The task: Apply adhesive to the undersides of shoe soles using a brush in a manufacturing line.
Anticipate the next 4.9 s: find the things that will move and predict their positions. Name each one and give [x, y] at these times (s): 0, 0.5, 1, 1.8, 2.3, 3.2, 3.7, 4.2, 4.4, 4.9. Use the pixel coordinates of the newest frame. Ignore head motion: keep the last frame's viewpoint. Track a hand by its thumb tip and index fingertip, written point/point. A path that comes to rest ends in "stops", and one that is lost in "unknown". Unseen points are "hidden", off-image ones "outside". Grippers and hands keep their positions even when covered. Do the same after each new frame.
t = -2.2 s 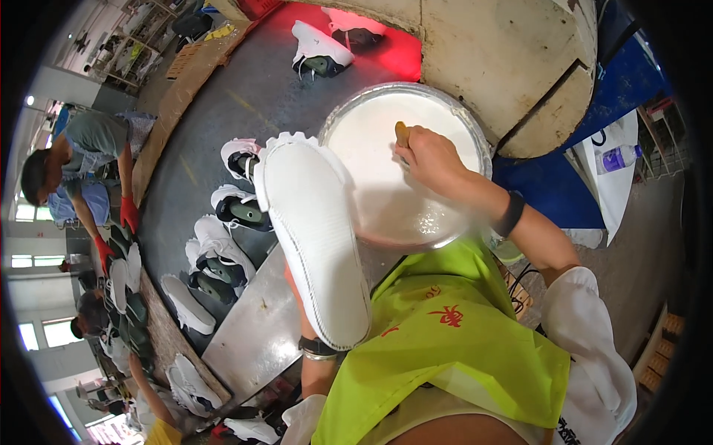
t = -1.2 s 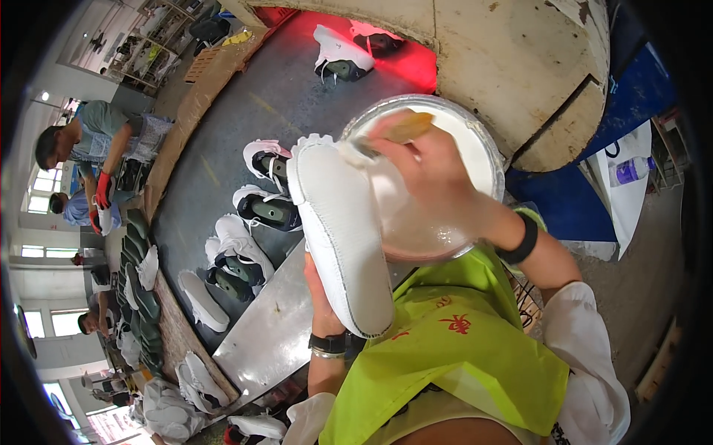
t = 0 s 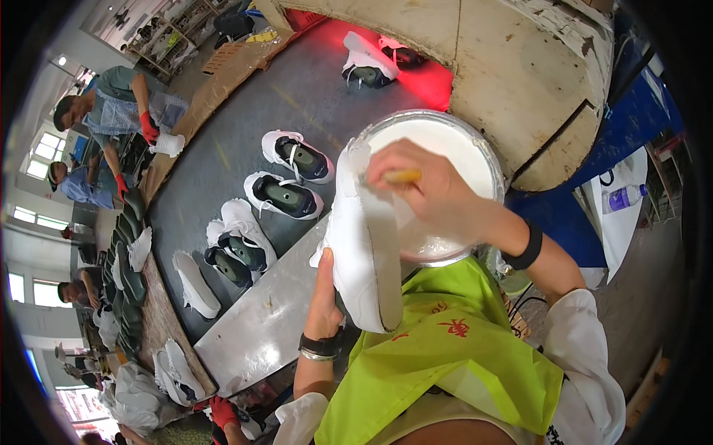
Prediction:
wooden-handled glue brush: [390, 177] [410, 159] [463, 132] [374, 138] [416, 125] [393, 154] [372, 168] [367, 191] [367, 202] [379, 170]
white sneaker on green last: [364, 236] [341, 213] [341, 82] [351, 67] stops
white sneaker on green last: [297, 157] [297, 157] [297, 157] [265, 176] [250, 199] [290, 292] [290, 292] [290, 292] [290, 292] [271, 323]
white sneaker on green last: [283, 196] [283, 196] [283, 196] [283, 196] [236, 239] [233, 237] [234, 233] [248, 339] [223, 342] [223, 342]
left hand: [327, 246]/[352, 234] [297, 214]/[322, 202] [337, 97]/[324, 97] [299, 202]/[299, 186] [272, 213]/[238, 217] [254, 278]/[244, 279] [232, 236]/[233, 247] [263, 350]/[235, 354] [299, 310]/[259, 293] [279, 297]/[255, 281]
right hand: [386, 183]/[384, 177] [401, 160]/[399, 157] [462, 130]/[457, 128] [369, 131]/[365, 127] [414, 120]/[408, 122] [394, 144]/[385, 143] [374, 154]/[366, 153] [372, 179]/[363, 174] [370, 190]/[360, 184] [380, 161]/[369, 159]

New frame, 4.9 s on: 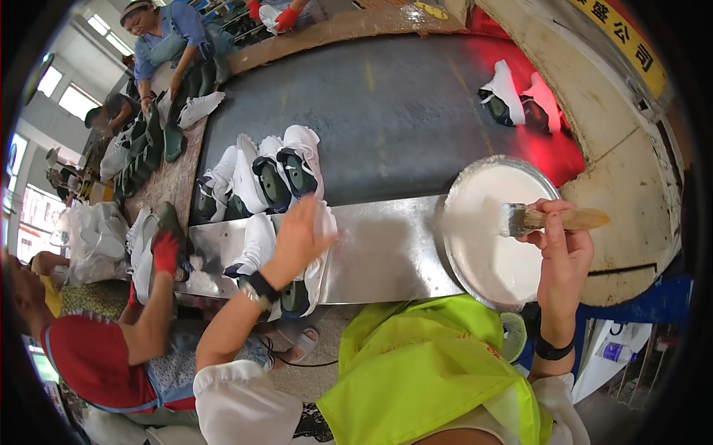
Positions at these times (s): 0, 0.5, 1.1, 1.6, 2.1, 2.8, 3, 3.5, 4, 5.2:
wooden-handled glue brush: [546, 219] [550, 195] [568, 214] [530, 227] [530, 215] [518, 217] [525, 204] [523, 181] [524, 220] [543, 190]
white sneaker on green last: [301, 162] [299, 155] [302, 149] [370, 169] [310, 115] [388, 244] [411, 240] [444, 252] [413, 225] [460, 230]
left hand: [329, 242]/[314, 213] [325, 168]/[294, 172] [314, 153]/[291, 158] [354, 198]/[342, 168] [294, 184]/[245, 78] [357, 271]/[382, 268] [382, 258]/[404, 262] [404, 246]/[427, 256] [390, 256]/[404, 255] [419, 231]/[430, 229]
right hand: [553, 215]/[544, 206] [559, 191]/[553, 185] [575, 208]/[567, 203] [533, 222]/[528, 219] [530, 211]/[526, 206] [517, 212]/[516, 214] [528, 197]/[525, 195] [521, 180]/[509, 182] [521, 221]/[521, 225] [544, 186]/[533, 181]

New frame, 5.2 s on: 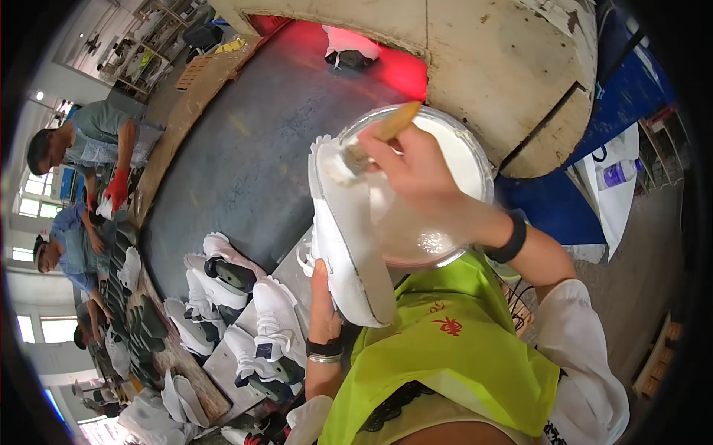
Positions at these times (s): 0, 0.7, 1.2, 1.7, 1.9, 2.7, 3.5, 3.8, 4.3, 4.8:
wooden-handled glue brush: [375, 139] [356, 164] [361, 164] [387, 176] [396, 155] [445, 132] [429, 146] [409, 161] [389, 150] [341, 155]
white sneaker on green last: [349, 231] [350, 247] [348, 252] [320, 247] [282, 173] [327, 62] stops
white sneaker on green last: [232, 263] [232, 263] [232, 263] [232, 263] [232, 263] [232, 263] [204, 206] [199, 251] [322, 271] [336, 259]
left hand: [322, 257]/[340, 241] [329, 268]/[335, 255] [317, 269]/[336, 253] [301, 271]/[321, 255] [257, 185]/[289, 172] [270, 152]/[248, 160] [215, 203]/[222, 205] [208, 268]/[226, 240] [299, 282]/[333, 260] [306, 269]/[341, 253]
right hand: [369, 138]/[362, 140] [351, 174]/[356, 169] [354, 179]/[353, 172] [374, 181]/[372, 175] [391, 163]/[390, 155] [446, 121]/[439, 122] [418, 147]/[414, 146] [406, 159]/[405, 155] [384, 145]/[385, 142] [331, 164]/[330, 164]

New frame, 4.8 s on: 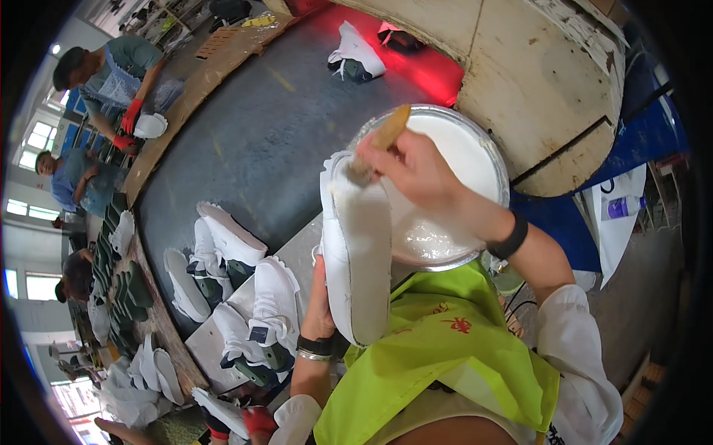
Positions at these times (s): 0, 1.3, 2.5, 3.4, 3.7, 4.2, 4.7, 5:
wooden-handled glue brush: [377, 145] [412, 98] [407, 146] [412, 158] [420, 139] [430, 157] [436, 148] [402, 140]
white sneaker on green last: [356, 247] [361, 261] [328, 281] [325, 279] [321, 280] [322, 273] [335, 270] [351, 278]
left hand: [316, 255]/[353, 243] [313, 264]/[345, 256] [304, 327]/[281, 296] [303, 324]/[281, 295] [300, 322]/[279, 293] [294, 304]/[283, 282] [296, 278]/[324, 266] [301, 284]/[329, 277]
right hand: [366, 152]/[362, 152] [416, 84]/[401, 84] [398, 156]/[391, 164] [402, 168]/[392, 168] [406, 164]/[395, 160] [424, 166]/[421, 164] [430, 152]/[427, 146] [405, 143]/[396, 146]

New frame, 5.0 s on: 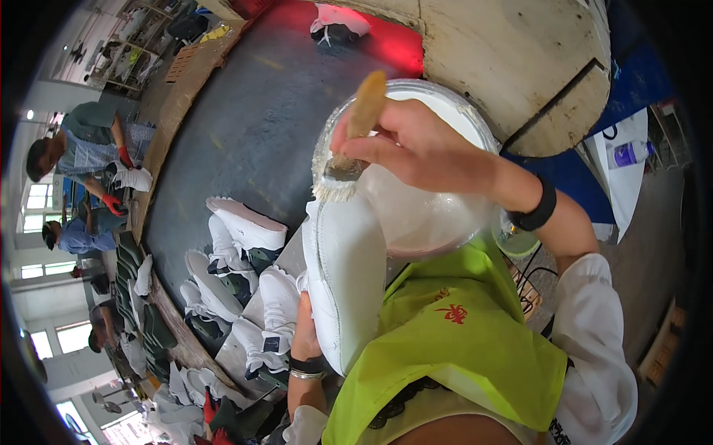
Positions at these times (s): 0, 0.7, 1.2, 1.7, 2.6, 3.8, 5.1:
wooden-handled glue brush: [353, 136] [365, 134] [364, 173] [349, 183] [350, 207] [349, 158] [488, 116]
white sneaker on green last: [343, 278] [333, 279] [324, 286] [317, 289] [306, 287] [257, 265] [302, 49]
left hand: [301, 287]/[329, 274] [314, 294]/[315, 280] [309, 290]/[315, 284] [303, 276]/[322, 275] [293, 266]/[316, 261] [255, 286]/[283, 261] [305, 54]/[311, 63]
right hand: [355, 140]/[350, 142] [358, 149]/[358, 150] [357, 195]/[353, 193] [345, 210]/[343, 196] [351, 224]/[343, 223] [344, 165]/[342, 160] [494, 109]/[487, 105]

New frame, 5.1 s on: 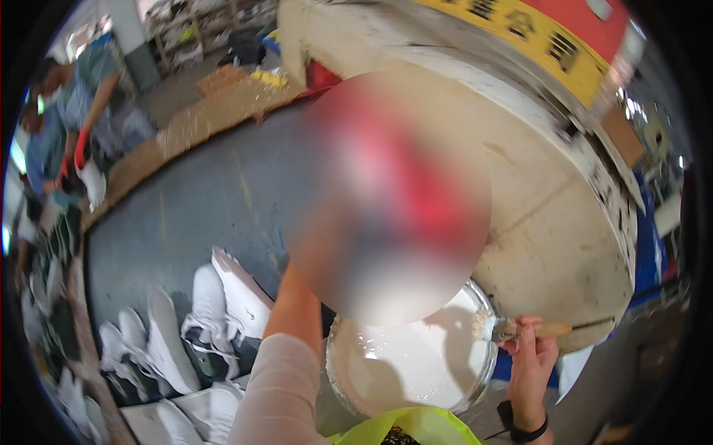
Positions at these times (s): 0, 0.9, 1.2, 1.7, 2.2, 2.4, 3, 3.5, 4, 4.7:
wooden-handled glue brush: [519, 329] [507, 340] [469, 341] [424, 321] [378, 380] [398, 341] [403, 417] outside outside [379, 409]
white sneaker on green last: [362, 167] [389, 187] stops
white sneaker on green last: [243, 295] [257, 274] [247, 318] [323, 432] [349, 428] [346, 427] [355, 431] outside [357, 442] [289, 429]
left hand: [354, 167]/[350, 176] [265, 266]/[247, 269] [240, 321]/[255, 312] outside/[319, 431] outside/[335, 417] outside/[336, 422] outside/[324, 424] outside/[333, 437] outside/[324, 434] outside/[286, 427]
right hand: [528, 327]/[521, 319] [514, 338]/[500, 330] [467, 338]/[457, 332] [421, 325]/[422, 317] [377, 382]/[367, 369] [396, 342]/[388, 334] [391, 428]/[385, 417] outside outside [375, 428]/[364, 411]

